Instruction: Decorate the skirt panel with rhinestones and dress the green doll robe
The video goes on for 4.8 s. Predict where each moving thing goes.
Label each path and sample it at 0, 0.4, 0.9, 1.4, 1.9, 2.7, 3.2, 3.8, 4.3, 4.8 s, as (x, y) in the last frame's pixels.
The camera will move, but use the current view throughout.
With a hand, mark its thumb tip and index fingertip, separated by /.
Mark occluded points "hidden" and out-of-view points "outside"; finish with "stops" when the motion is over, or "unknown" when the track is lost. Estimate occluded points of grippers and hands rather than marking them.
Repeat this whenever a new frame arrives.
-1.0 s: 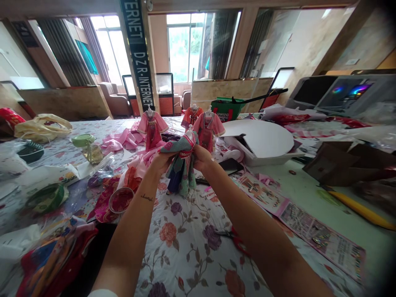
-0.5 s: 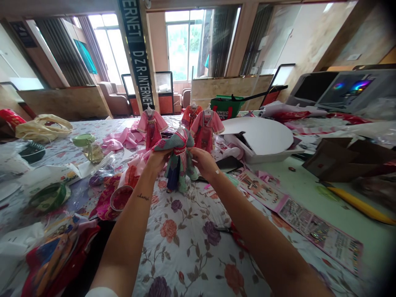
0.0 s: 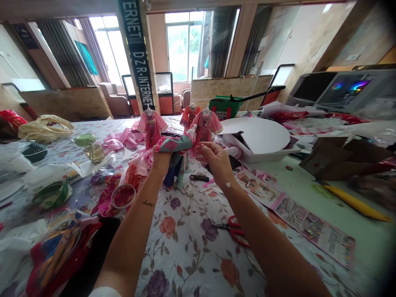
green doll robe on mini mannequin: (176, 155) (186, 158) (164, 194) (188, 214) (195, 219) (194, 216) stops
left hand: (177, 140)/(175, 142) (183, 143)/(176, 139) (164, 190)/(169, 189) (198, 212)/(207, 216) (200, 211)/(205, 210) (196, 203)/(201, 202) (198, 204)/(202, 202) (199, 206)/(202, 200) (206, 215)/(205, 200) (194, 201)/(204, 201)
right hand: (201, 144)/(199, 145) (210, 149)/(206, 146) (202, 190)/(196, 183) (210, 200)/(216, 187) (211, 211)/(217, 186) (212, 209)/(225, 187) (206, 205)/(209, 189) (207, 209)/(202, 207) (205, 206)/(205, 212) (204, 207)/(206, 212)

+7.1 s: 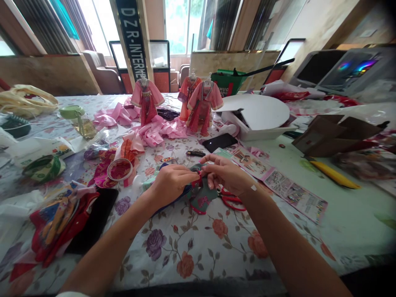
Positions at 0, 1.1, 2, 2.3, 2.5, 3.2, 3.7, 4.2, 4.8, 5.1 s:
green doll robe on mini mannequin: (194, 184) (192, 181) (182, 180) (177, 186) (177, 194) (171, 195) (173, 192) (173, 191) (175, 195) (175, 194)
left hand: (191, 176)/(201, 180) (195, 175)/(190, 165) (175, 157)/(173, 154) (157, 150)/(160, 147) (158, 157)/(165, 153) (168, 184)/(168, 162) (172, 179)/(168, 164) (162, 173)/(166, 167) (164, 183)/(166, 167) (168, 190)/(170, 173)
right hand: (200, 169)/(202, 163) (197, 174)/(196, 165) (194, 168)/(193, 158) (193, 159)/(178, 152) (183, 165)/(163, 161) (168, 175)/(154, 175) (166, 168)/(153, 172) (169, 167)/(155, 171) (170, 172)/(153, 178) (168, 173)/(153, 178)

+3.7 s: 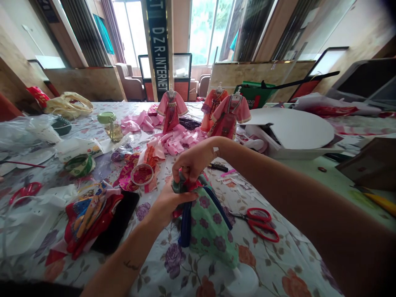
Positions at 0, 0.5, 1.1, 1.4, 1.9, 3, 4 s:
green doll robe on mini mannequin: (199, 210) (200, 208) (202, 213) (202, 212) (209, 214) (205, 210) (196, 200)
left hand: (200, 195)/(194, 178) (190, 187)/(191, 180) (191, 199)/(192, 181) (195, 206)/(196, 188) (203, 205)/(201, 188) (202, 197)/(190, 179) (191, 189)/(179, 170)
right hand: (193, 183)/(179, 185) (195, 182)/(180, 183) (197, 188)/(179, 191) (195, 188)/(178, 191) (199, 187)/(183, 191) (200, 192)/(187, 190) (268, 182)/(263, 178)

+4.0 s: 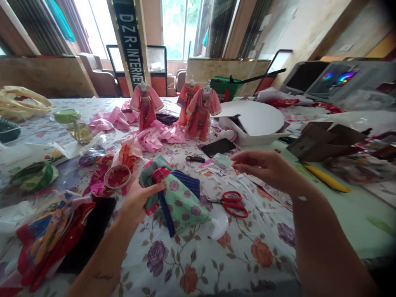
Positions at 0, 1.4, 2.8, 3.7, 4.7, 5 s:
green doll robe on mini mannequin: (173, 194) (175, 196) (162, 191) (161, 191) (154, 180) (162, 168)
small white adhesive strip: hidden (218, 170) (167, 179) (166, 178) (158, 170) (172, 160)
left hand: (167, 183)/(156, 166) (169, 184)/(160, 171) (169, 186)/(158, 169) (172, 186)/(159, 169) (163, 177)/(147, 163) (167, 167)/(152, 141)
right hand: (235, 167)/(231, 163) (221, 169)/(217, 169) (174, 179)/(174, 184) (173, 182)/(172, 186) (165, 172)/(162, 175) (176, 166)/(173, 165)

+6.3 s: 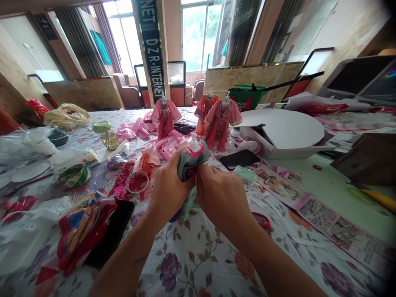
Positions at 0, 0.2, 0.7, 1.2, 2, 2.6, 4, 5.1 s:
right hand: (203, 174)/(200, 180) (198, 171)/(198, 179) (198, 172)/(195, 173) (198, 171)/(195, 172) (195, 168)/(193, 176) (201, 171)/(196, 171) (198, 172)/(194, 172) (197, 171)/(193, 172)

